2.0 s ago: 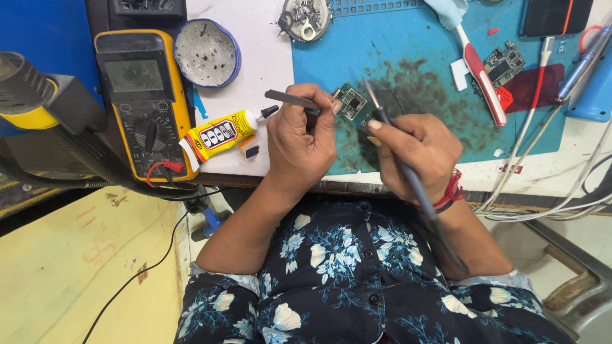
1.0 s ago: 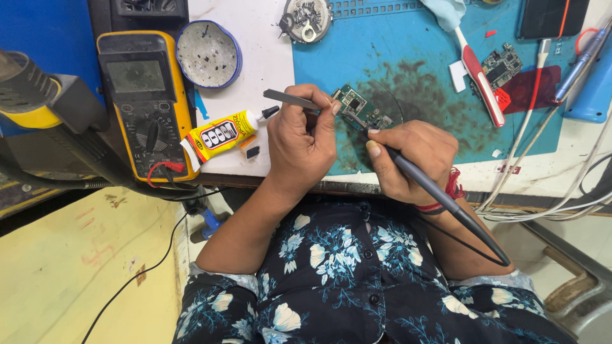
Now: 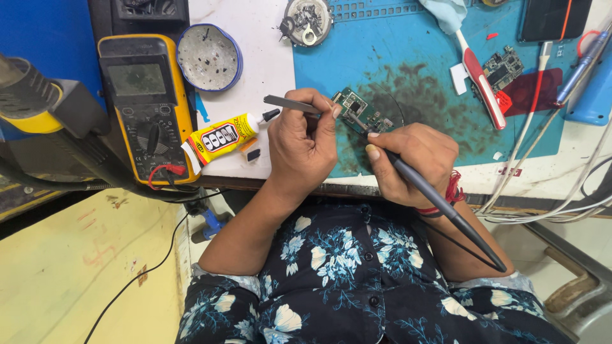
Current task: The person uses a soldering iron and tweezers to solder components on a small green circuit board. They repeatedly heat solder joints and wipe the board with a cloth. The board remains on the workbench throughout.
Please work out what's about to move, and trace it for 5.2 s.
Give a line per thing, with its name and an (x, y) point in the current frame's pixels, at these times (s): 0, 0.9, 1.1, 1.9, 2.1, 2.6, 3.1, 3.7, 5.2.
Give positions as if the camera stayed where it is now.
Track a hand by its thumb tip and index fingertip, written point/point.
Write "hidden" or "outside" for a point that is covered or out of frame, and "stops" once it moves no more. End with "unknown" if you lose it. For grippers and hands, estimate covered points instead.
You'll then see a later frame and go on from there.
soldering iron with dark gray handle: (411, 176) (411, 176) (411, 177) (414, 176) (412, 176) (413, 176) (432, 169) (422, 172) (382, 144)
right hand: (370, 144)/(376, 138) (373, 144)/(383, 140) (372, 145)/(382, 139) (375, 145)/(386, 141) (373, 145)/(384, 141) (374, 144)/(384, 140) (378, 148)/(395, 133) (368, 145)/(384, 134) (361, 134)/(367, 104)

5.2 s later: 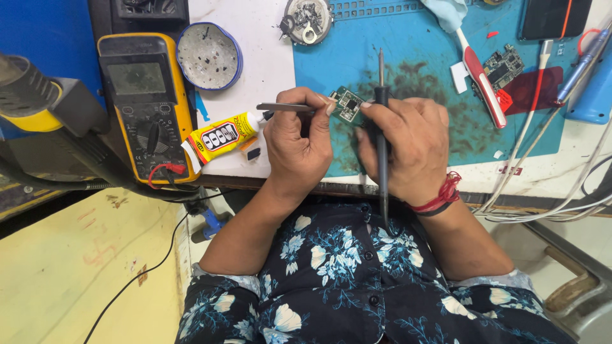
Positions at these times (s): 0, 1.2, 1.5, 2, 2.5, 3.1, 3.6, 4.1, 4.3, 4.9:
soldering iron with dark gray handle: (382, 143) (422, 172) (423, 174) (421, 172) (421, 173) (422, 171) (421, 172) (419, 173) (420, 173) (425, 171)
small green circuit board: (354, 108) (370, 111) stops
right hand: (361, 134)/(367, 103) (378, 139)/(386, 137) (378, 140)/(385, 137) (379, 141)/(386, 137) (379, 139)/(386, 137) (379, 137)/(386, 135) (379, 138)/(387, 137) (378, 139)/(385, 136) (377, 139)/(384, 135) (383, 136)/(391, 137)

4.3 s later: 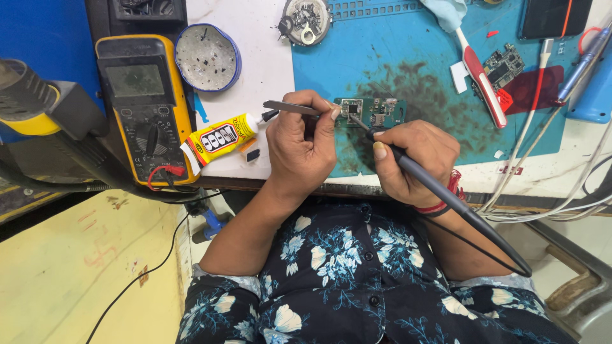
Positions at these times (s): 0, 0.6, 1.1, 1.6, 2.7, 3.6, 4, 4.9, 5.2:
soldering iron with dark gray handle: (420, 173) (425, 171) (425, 171) (425, 171) (427, 174) (429, 173) (429, 173) (392, 148) (410, 154)
small green circuit board: (370, 113) (369, 112) (369, 112) (370, 112) (370, 112) (370, 111) (370, 111) (357, 111) (360, 120)
right hand: (377, 139)/(384, 135) (382, 136)/(390, 137) (383, 135)/(390, 135) (382, 139)/(391, 140) (386, 138)/(394, 141) (387, 137)/(395, 139) (388, 136)/(395, 139) (374, 126)/(382, 108) (378, 126)/(405, 104)

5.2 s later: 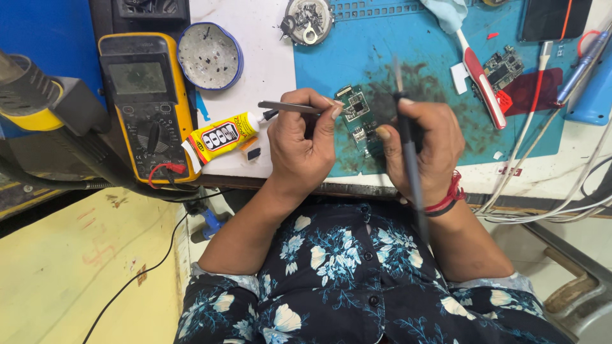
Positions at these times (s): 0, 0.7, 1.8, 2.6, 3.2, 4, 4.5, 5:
soldering iron with dark gray handle: (409, 155) (430, 169) (428, 169) (424, 171) (426, 171) (424, 172) stops
right hand: (378, 126)/(405, 105) (378, 136)/(389, 132) (378, 136)/(387, 132) (378, 137)/(386, 134) (378, 135)/(386, 133) (378, 137)/(385, 135) stops

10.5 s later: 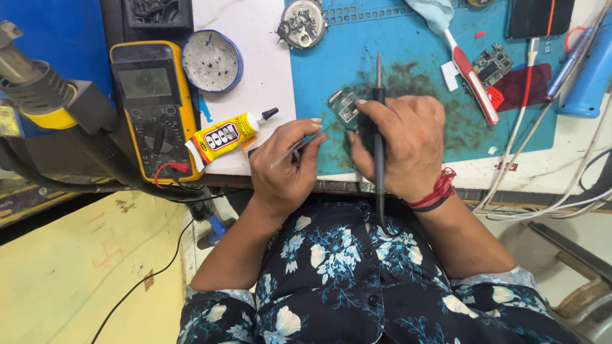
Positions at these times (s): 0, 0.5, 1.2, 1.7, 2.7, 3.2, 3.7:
soldering iron with dark gray handle: (379, 145) (382, 145) (415, 161) (421, 166) stops
metal tweezers: (296, 146) (285, 139) (301, 134) stops
small green circuit board: (349, 110) (354, 110) (366, 108) stops
left hand: (320, 136)/(311, 126) (324, 125)/(318, 116) (333, 124)/(329, 118) stops
right hand: (355, 136)/(363, 103) (371, 128)/(367, 106) (376, 140)/(390, 124) (377, 136)/(386, 133) stops

